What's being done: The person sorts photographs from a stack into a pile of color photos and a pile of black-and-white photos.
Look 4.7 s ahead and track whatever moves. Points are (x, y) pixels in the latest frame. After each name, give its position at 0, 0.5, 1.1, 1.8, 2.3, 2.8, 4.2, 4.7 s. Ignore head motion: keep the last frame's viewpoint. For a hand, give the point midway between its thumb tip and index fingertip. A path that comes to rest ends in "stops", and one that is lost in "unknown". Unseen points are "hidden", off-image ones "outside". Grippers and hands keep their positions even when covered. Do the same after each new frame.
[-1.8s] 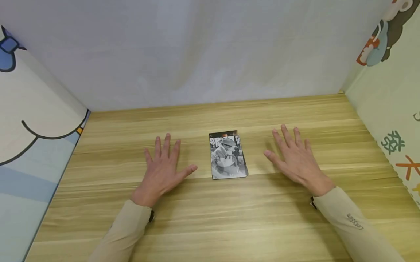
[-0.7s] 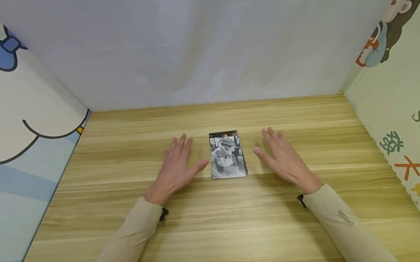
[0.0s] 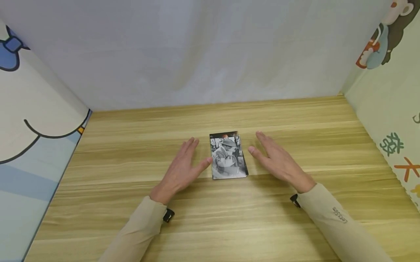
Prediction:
black-and-white photo of a man in a hat: (228, 157) (228, 157) (228, 157) (227, 157) (228, 157) (226, 155) (219, 152) (211, 150)
right hand: (249, 139) (245, 140) (240, 144) (236, 146) (236, 147) (237, 145) (231, 145) (224, 145)

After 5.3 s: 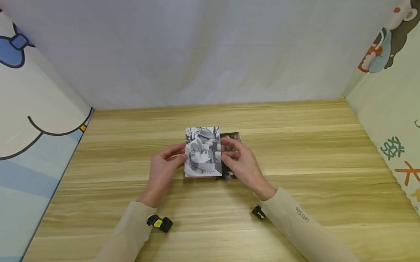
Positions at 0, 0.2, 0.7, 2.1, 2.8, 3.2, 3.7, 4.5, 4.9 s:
black-and-white photo of a man in a hat: (203, 151) (199, 151) (187, 152) (178, 156) (178, 161) stops
left hand: (185, 149) (181, 149) (171, 150) (163, 153) (164, 159) (165, 159) (162, 155) (184, 150) (199, 149)
right hand: (219, 148) (221, 147) (227, 146) (195, 149) (194, 153) (193, 154) (196, 152) (220, 144) (235, 144)

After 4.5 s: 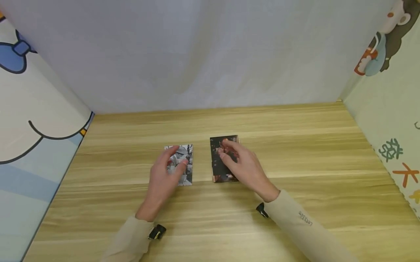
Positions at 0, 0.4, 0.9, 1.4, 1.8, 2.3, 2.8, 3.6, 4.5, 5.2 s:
dark color photo of a figure in red light: (228, 158) (228, 158) (228, 158) (228, 158) (227, 158) (228, 158) (228, 157) (228, 154) (244, 151) (260, 153)
left hand: (182, 152) (197, 151) (208, 150) (210, 152) (211, 153) (213, 154) (215, 154) (212, 152) (225, 153) (240, 153)
right hand: (218, 147) (233, 146) (241, 145) (238, 147) (236, 148) (236, 149) (236, 150) (240, 148) (256, 145) (270, 147)

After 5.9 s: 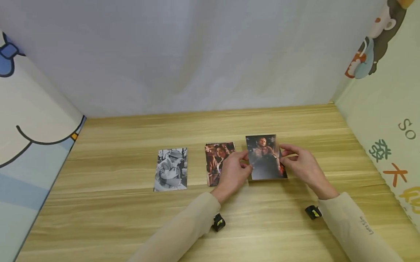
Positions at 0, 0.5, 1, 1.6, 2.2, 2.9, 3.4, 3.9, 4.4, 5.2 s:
left hand: (245, 157) (248, 162) (250, 163) (252, 163) (240, 158) (209, 156) (202, 157) stops
right hand: (274, 151) (276, 155) (276, 157) (278, 155) (276, 148) (265, 147) (248, 152) (237, 153) (230, 153) (229, 154)

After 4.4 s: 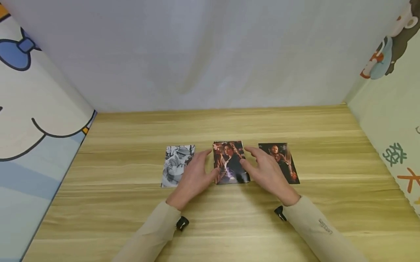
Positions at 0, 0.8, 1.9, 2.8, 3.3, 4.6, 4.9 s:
color photo of a woman in dark clothing: (231, 162) (231, 161) (229, 162) (230, 158) (231, 157) (249, 153) (252, 153)
left hand: (212, 157) (212, 156) (217, 159) (212, 154) (211, 155) (229, 155) (232, 155)
right hand: (238, 152) (237, 153) (236, 155) (243, 153) (243, 153) (261, 152) (264, 151)

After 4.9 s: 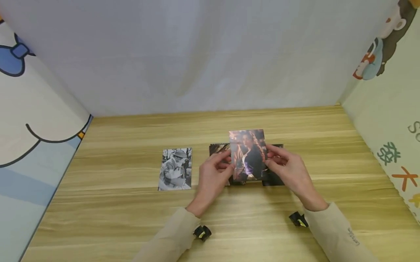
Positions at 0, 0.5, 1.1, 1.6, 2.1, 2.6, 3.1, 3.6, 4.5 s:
color photo of a woman in dark clothing: (249, 154) (255, 155) (263, 156) (268, 156) (273, 157) (276, 158) (276, 159) (277, 160) (276, 162)
left hand: (229, 157) (235, 156) (241, 159) (247, 160) (251, 160) (254, 162) stops
right hand: (260, 152) (266, 152) (274, 153) (279, 153) (284, 153) (286, 154) (287, 155) (286, 157) (284, 159)

